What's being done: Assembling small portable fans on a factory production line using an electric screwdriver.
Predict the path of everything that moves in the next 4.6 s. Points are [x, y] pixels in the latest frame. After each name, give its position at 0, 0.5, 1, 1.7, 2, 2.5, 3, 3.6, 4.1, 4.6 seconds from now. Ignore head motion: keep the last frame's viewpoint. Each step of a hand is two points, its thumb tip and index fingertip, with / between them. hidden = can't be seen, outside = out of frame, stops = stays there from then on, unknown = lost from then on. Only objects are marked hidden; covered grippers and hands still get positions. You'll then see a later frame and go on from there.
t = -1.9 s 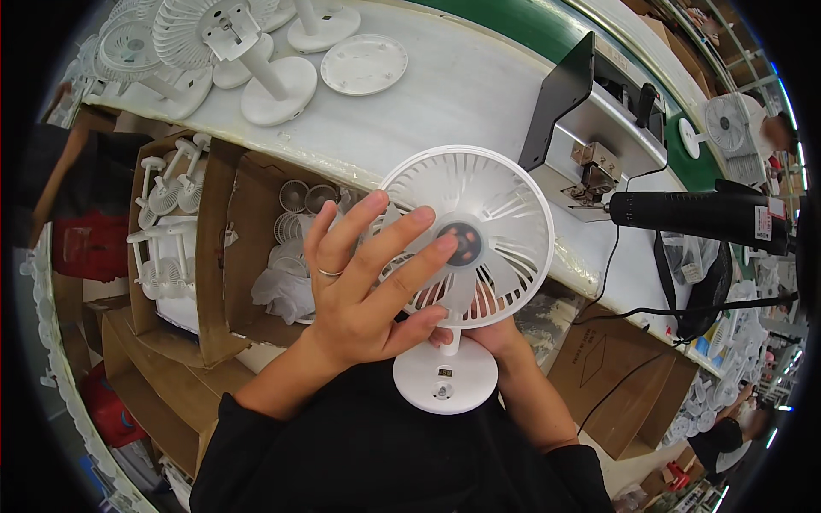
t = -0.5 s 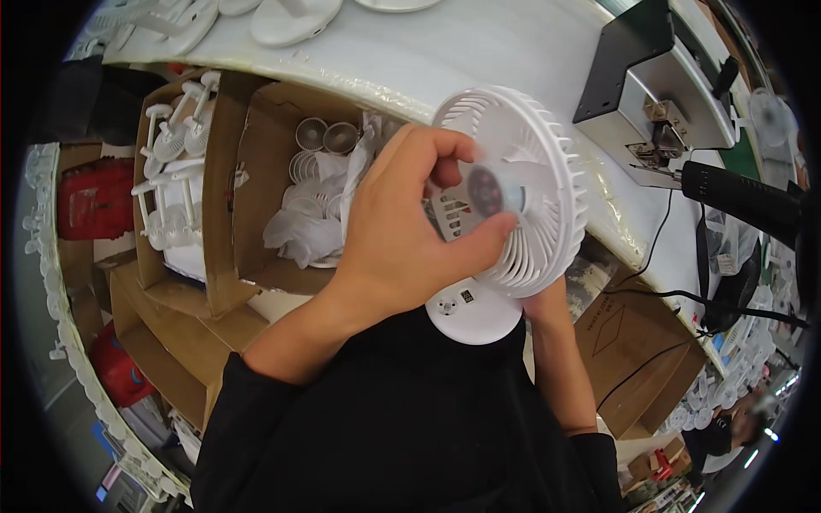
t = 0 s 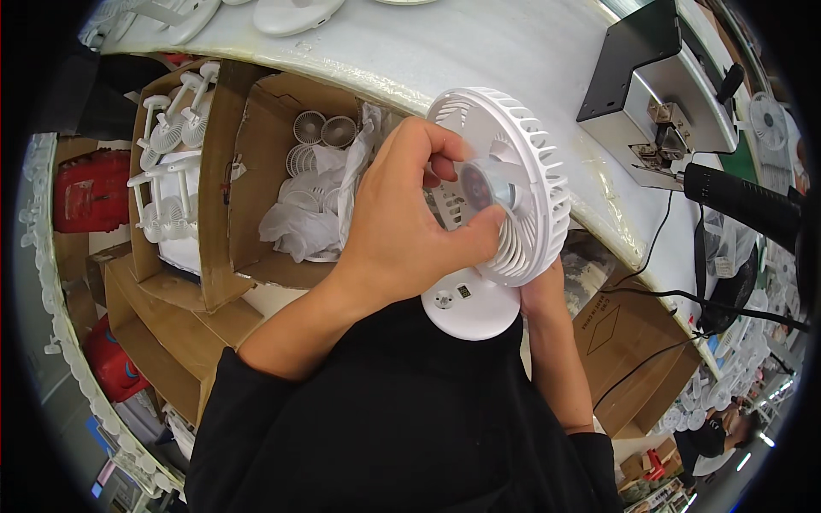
white portable desk fan: [490, 215] [459, 225] [448, 231] [425, 240] [423, 241] [424, 254] [427, 250] [524, 254] [497, 243] [525, 232]
left hand: [484, 217]/[462, 160] [437, 249]/[442, 167] [361, 230]/[380, 170] [322, 223]/[345, 179] [320, 219]/[342, 174] [316, 210]/[354, 175] [325, 209]/[371, 179] [479, 311]/[511, 260] [477, 318]/[505, 285] [448, 252]/[461, 209]
right hand: [512, 236]/[491, 217] [503, 268]/[482, 240] [469, 286]/[481, 249] [443, 293]/[474, 263] [442, 290]/[476, 269] [446, 301]/[477, 283] [456, 296]/[485, 276] [540, 251]/[532, 212] [508, 238]/[478, 206] [545, 232]/[513, 203]

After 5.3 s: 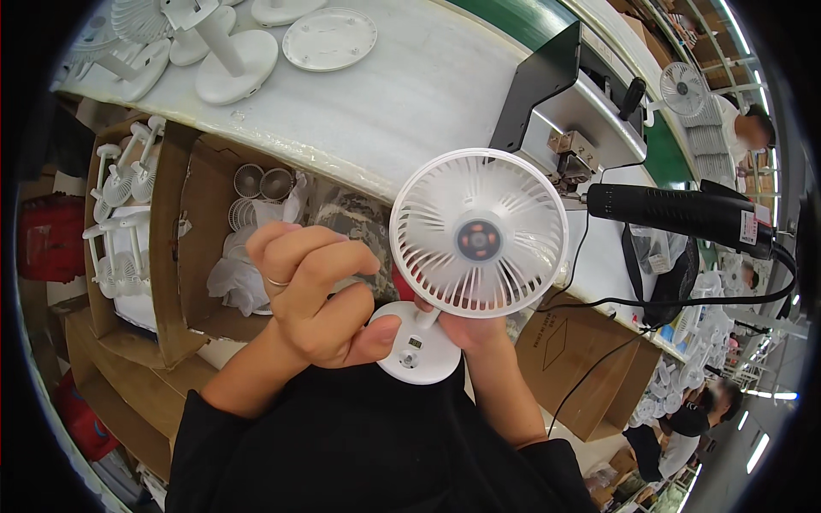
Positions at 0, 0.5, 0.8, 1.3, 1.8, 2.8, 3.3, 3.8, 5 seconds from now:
white portable desk fan: [464, 264] [453, 222] [413, 197] [457, 41] outside outside outside outside outside
left hand: [398, 318]/[355, 307] [382, 332]/[378, 265] [378, 313]/[369, 233] [393, 251]/[401, 180] [459, 65]/[442, 12] [430, 9]/outside [438, 15]/[427, 19] [436, 9]/[431, 9] [432, 9]/[426, 12]
right hand: [485, 264]/[449, 240] [446, 245]/[441, 213] [416, 237]/[402, 195] [446, 186]/[474, 130] [435, 233]/[440, 218] [405, 224]/[413, 216] [405, 222]/[410, 217] unknown

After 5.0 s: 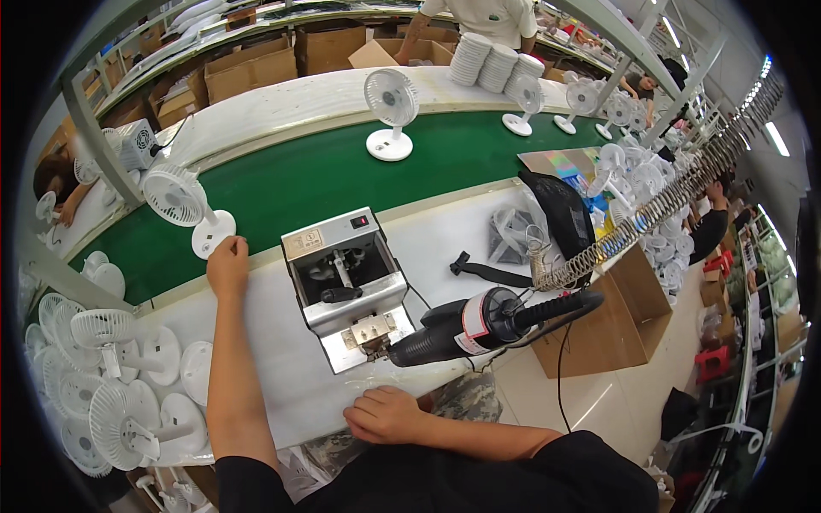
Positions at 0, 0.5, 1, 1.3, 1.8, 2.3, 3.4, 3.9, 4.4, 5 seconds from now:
white portable desk fan: [190, 210] [182, 211] [178, 211] [176, 211] [172, 212] [168, 212] [170, 226] stops
white portable desk fan: [391, 113] [391, 113] [391, 113] [391, 113] [391, 113] [391, 113] [391, 113] [378, 120] [284, 105] [68, 297]
left hand: [240, 244]/[240, 246] [234, 243]/[235, 244] [232, 241]/[234, 243] [230, 240]/[232, 242] [225, 239]/[226, 241] [223, 240]/[225, 240] [288, 219]/[290, 213] [385, 176]/[389, 152] [354, 158]/[346, 125] [155, 266]/[186, 160]

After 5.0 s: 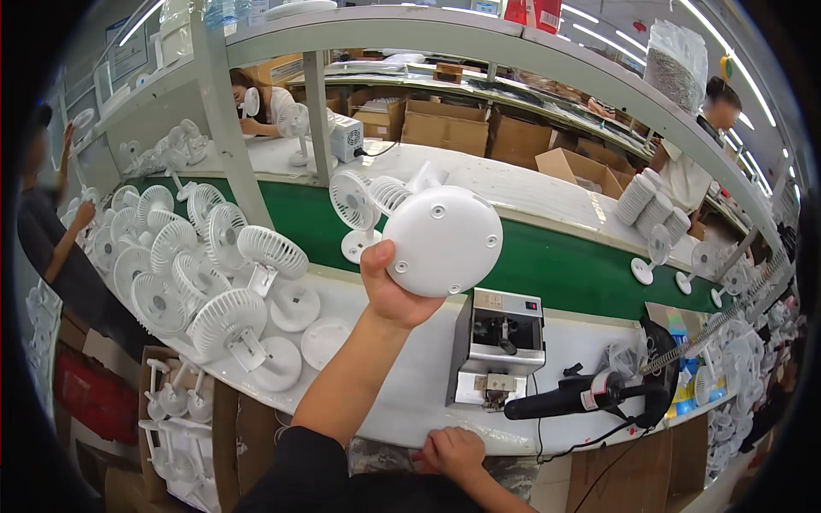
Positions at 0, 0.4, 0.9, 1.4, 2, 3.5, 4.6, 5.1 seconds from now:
white portable desk fan: [427, 228] [428, 278] [395, 459] [436, 459] [441, 454] stops
black electric screwdriver: [575, 398] [575, 398] [575, 398] [593, 394] [583, 401] [574, 406] [576, 404] [594, 418]
left hand: [383, 242]/[427, 187] [355, 271]/[406, 225] [271, 425]/[303, 400] [426, 474]/[422, 442] [426, 469]/[424, 439] stops
right hand: [435, 437]/[437, 439] [435, 437]/[437, 438] [569, 415]/[596, 371] [629, 389]/[623, 331] [637, 401]/[635, 340] [635, 414]/[625, 357] [635, 411]/[627, 353] [656, 425]/[647, 366]

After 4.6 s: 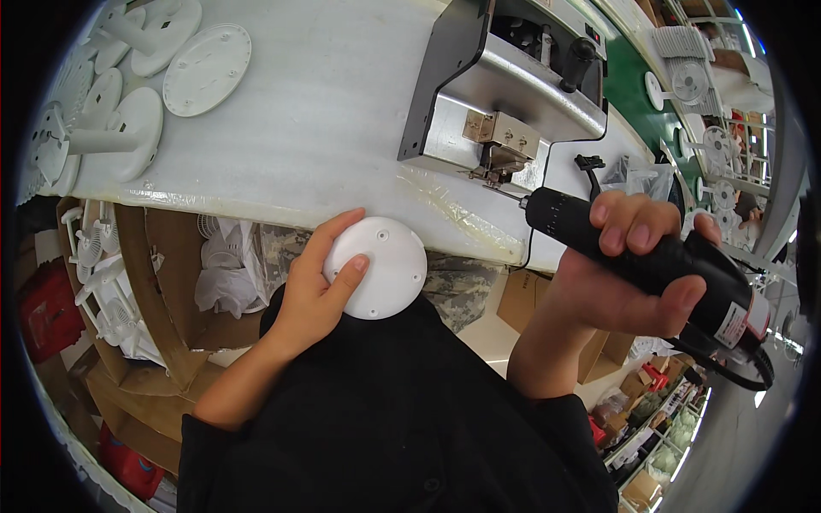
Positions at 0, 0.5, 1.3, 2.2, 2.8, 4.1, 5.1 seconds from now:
white portable desk fan: [376, 268] [374, 266] [375, 269] [403, 267] [412, 267] [393, 273] [408, 273]
black electric screwdriver: [645, 259] [651, 294] [673, 215] [578, 280] [547, 287] [670, 238] [590, 317]
left hand: [362, 262]/[360, 217] [359, 260]/[357, 215] [359, 259]/[356, 214] [392, 256]/[391, 216] [400, 259]/[400, 218] [378, 275]/[385, 270] [396, 274]/[406, 271]
right hand: [695, 315]/[717, 215] [701, 351]/[728, 255] [740, 269]/[743, 154] [642, 359]/[658, 190] [585, 383]/[594, 221] [735, 292]/[741, 178] [622, 401]/[653, 267]

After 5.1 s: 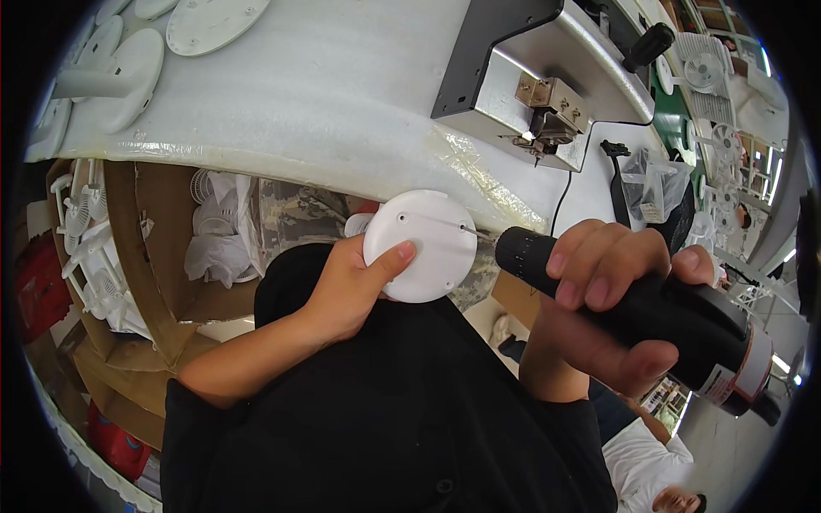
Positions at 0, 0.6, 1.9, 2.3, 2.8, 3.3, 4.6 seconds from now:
white portable desk fan: [417, 246] [420, 245] [402, 261] [412, 240] [415, 240] [423, 241] [406, 250]
black electric screwdriver: [638, 304] [621, 318] [706, 225] [649, 307] [618, 280] [590, 307] [715, 255]
left hand: [405, 247]/[414, 244] [410, 250]/[421, 247] [387, 251]/[391, 201] [400, 236]/[401, 188] [407, 235]/[407, 187] [416, 237]/[416, 190] [388, 245]/[388, 201]
right hand: [659, 393]/[700, 258] [569, 393]/[645, 282] [760, 281]/[762, 161] [687, 410]/[744, 261] [650, 390]/[695, 217] [596, 424]/[643, 261] [757, 336]/[791, 217]

